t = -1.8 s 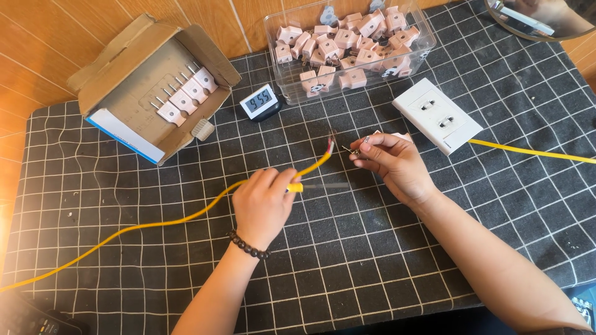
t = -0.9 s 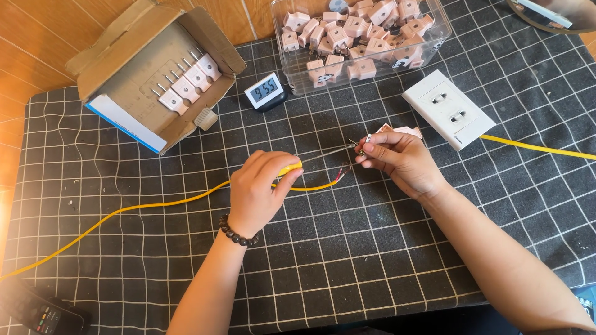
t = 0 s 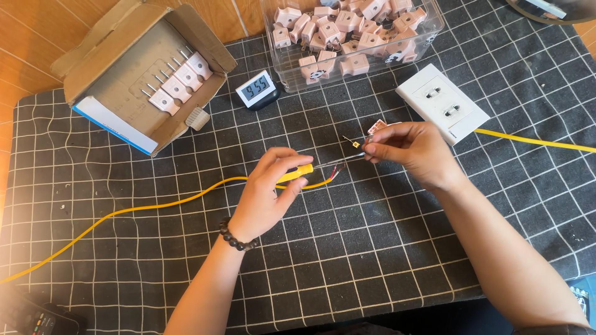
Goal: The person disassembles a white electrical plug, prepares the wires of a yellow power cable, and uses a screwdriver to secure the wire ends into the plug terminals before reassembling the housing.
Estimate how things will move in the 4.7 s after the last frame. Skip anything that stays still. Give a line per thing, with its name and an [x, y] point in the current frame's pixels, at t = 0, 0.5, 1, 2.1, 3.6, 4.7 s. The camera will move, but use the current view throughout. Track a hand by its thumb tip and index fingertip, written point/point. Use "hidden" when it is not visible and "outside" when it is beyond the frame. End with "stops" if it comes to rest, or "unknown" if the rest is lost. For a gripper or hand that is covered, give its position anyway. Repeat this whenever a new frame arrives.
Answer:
yellow-handled screwdriver: [308, 168] [310, 170] [308, 171] [291, 159] [304, 172] [304, 169]
metal plug prong: [367, 145] [372, 148] [374, 148] [367, 171] stops
metal plug prong: [351, 141] [351, 141] [351, 141] [351, 141] [365, 145] [364, 148]
left hand: [303, 177]/[310, 159] [304, 171]/[312, 162] [299, 166]/[305, 160] [283, 155]/[287, 150] [300, 173]/[305, 167] [297, 169]/[302, 157]

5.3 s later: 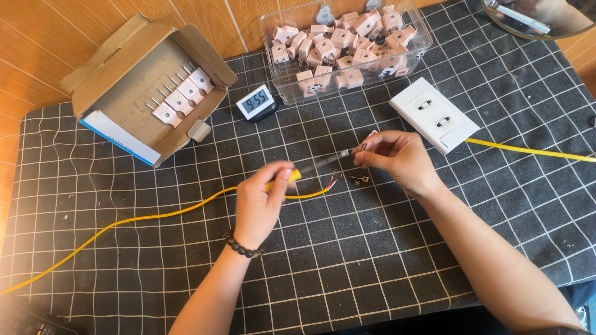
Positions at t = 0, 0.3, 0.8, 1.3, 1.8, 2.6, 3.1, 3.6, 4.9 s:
yellow-handled screwdriver: [296, 174] [305, 194] [290, 176] [305, 189] [318, 196] [320, 201] [319, 204] [326, 203] [322, 197]
yellow power cable with stripped end: [171, 214] [171, 214] [162, 199] [161, 194] stops
metal plug prong: [359, 178] [359, 178] [359, 178] [360, 179] [348, 181] [328, 184] [338, 172] [333, 178] [336, 177]
small terminal screw with square brass clamp: [357, 183] [357, 183] [357, 183] hidden hidden hidden [339, 184] [330, 191] [325, 186]
left hand: [288, 170]/[295, 165] [306, 201]/[307, 182] [286, 174]/[283, 166] [305, 187]/[305, 179] [319, 199]/[320, 187] [328, 203]/[330, 192] [324, 200]/[326, 189] [328, 203]/[325, 187] [325, 197]/[320, 182]
right hand: [356, 159]/[359, 149] [356, 160]/[351, 153] [359, 152]/[355, 147] [357, 188]/[356, 176] [361, 180]/[357, 172] [334, 194]/[320, 185] [339, 174]/[334, 170] [330, 180]/[329, 177] [332, 180]/[331, 174]

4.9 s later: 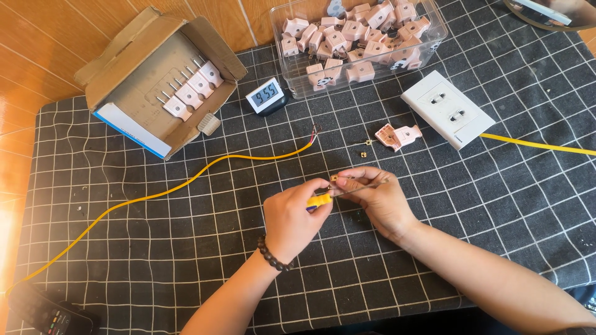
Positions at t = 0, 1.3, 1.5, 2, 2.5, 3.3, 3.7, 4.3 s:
yellow-handled screwdriver: [327, 198] [320, 204] [321, 206] [316, 205] [314, 207] [317, 208] stops
metal plug prong: [342, 178] [341, 183] [340, 181] [337, 186] [336, 186] [337, 190] stops
small terminal screw with square brass clamp: [331, 187] [332, 189] [333, 190] [330, 193] [330, 195] [334, 200] stops
left hand: [331, 198]/[326, 183] [326, 193]/[328, 184] [328, 195]/[331, 184] [326, 199]/[328, 188] [325, 200]/[326, 191] [326, 206]/[332, 192] stops
right hand: [337, 181]/[337, 175] [337, 186]/[330, 181] [336, 187]/[331, 181] [335, 193]/[331, 188] [334, 193]/[330, 189] [339, 197]/[336, 192] stops

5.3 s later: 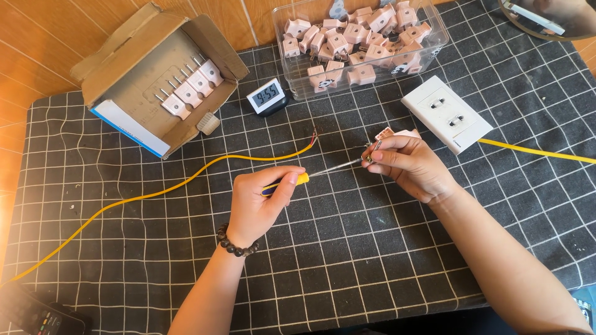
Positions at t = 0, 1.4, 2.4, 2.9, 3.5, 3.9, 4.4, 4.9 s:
yellow-handled screwdriver: [304, 178] [308, 181] [309, 178] [309, 180] [309, 177] [309, 176] [309, 176] [299, 164]
metal plug prong: [372, 153] [367, 158] [368, 157] [366, 156] [363, 159] [364, 158] [365, 156] [361, 171]
small terminal screw with square brass clamp: [367, 159] [363, 168] [364, 166] [363, 166] [361, 169] [362, 168] [362, 166] [364, 176]
left hand: [296, 175]/[305, 169] [302, 179]/[308, 172] [309, 180]/[315, 167] [305, 176]/[310, 172] [307, 182]/[312, 175] [306, 181]/[314, 174] [310, 180]/[310, 166] [298, 168]/[303, 162]
right hand: [375, 153]/[373, 147] [369, 167]/[367, 155] [368, 164]/[367, 154] [367, 162]/[367, 151] [366, 165]/[364, 154] [366, 165]/[364, 153] [366, 163]/[364, 152] [370, 165]/[367, 158]

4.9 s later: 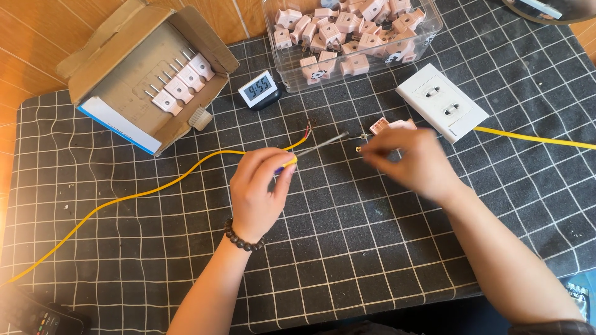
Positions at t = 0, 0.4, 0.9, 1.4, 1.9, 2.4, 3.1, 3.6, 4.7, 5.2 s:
yellow-handled screwdriver: [292, 159] [297, 160] [303, 165] [328, 219] [326, 221] [320, 223] [318, 219] [322, 218] [320, 218] [318, 212]
metal plug prong: [355, 166] [352, 179] stops
metal plug prong: [359, 137] [358, 137] [350, 148] [338, 172] [332, 179] [335, 179] [336, 182] stops
small terminal screw with square brass clamp: [359, 149] [359, 149] [349, 163] [339, 177] [330, 190] [330, 192] [333, 192] [333, 196] hidden hidden
left hand: [291, 164]/[296, 157] [297, 166]/[297, 157] [302, 169]/[303, 160] [330, 197]/[331, 186] [328, 196]/[329, 186] [327, 197]/[328, 186] [327, 196]/[332, 185] [326, 196]/[328, 189] [327, 200]/[331, 190] [329, 200]/[328, 184]
right hand: [365, 158]/[362, 151] [366, 146]/[359, 138] [356, 156]/[349, 152] [341, 180]/[333, 164] [336, 187]/[330, 174] [338, 182]/[333, 172] [337, 184]/[336, 182] [335, 188]/[336, 186] stops

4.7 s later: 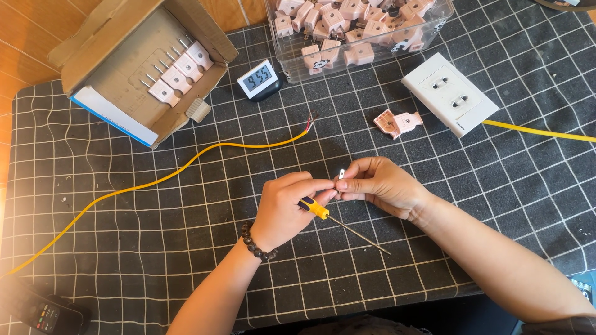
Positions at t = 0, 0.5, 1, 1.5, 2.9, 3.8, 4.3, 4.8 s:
yellow-handled screwdriver: [324, 213] [322, 207] [300, 155] [301, 160] [298, 165] [297, 167] [297, 169] [299, 164]
metal plug prong: [340, 179] [340, 179] [369, 137] [368, 138] [363, 144] stops
left hand: [331, 195]/[335, 185] [333, 194]/[332, 179] [301, 166]/[297, 147] [298, 167]/[299, 154] [290, 166]/[301, 157] [291, 162]/[297, 163] [286, 164]/[293, 148] [293, 166]/[303, 157]
right hand: [335, 186]/[338, 183] [338, 186]/[340, 183] [368, 143]/[369, 141] [368, 143]/[371, 141] [363, 150]/[365, 145] [360, 160]/[364, 150] [362, 155]/[365, 147] [362, 154]/[364, 147]

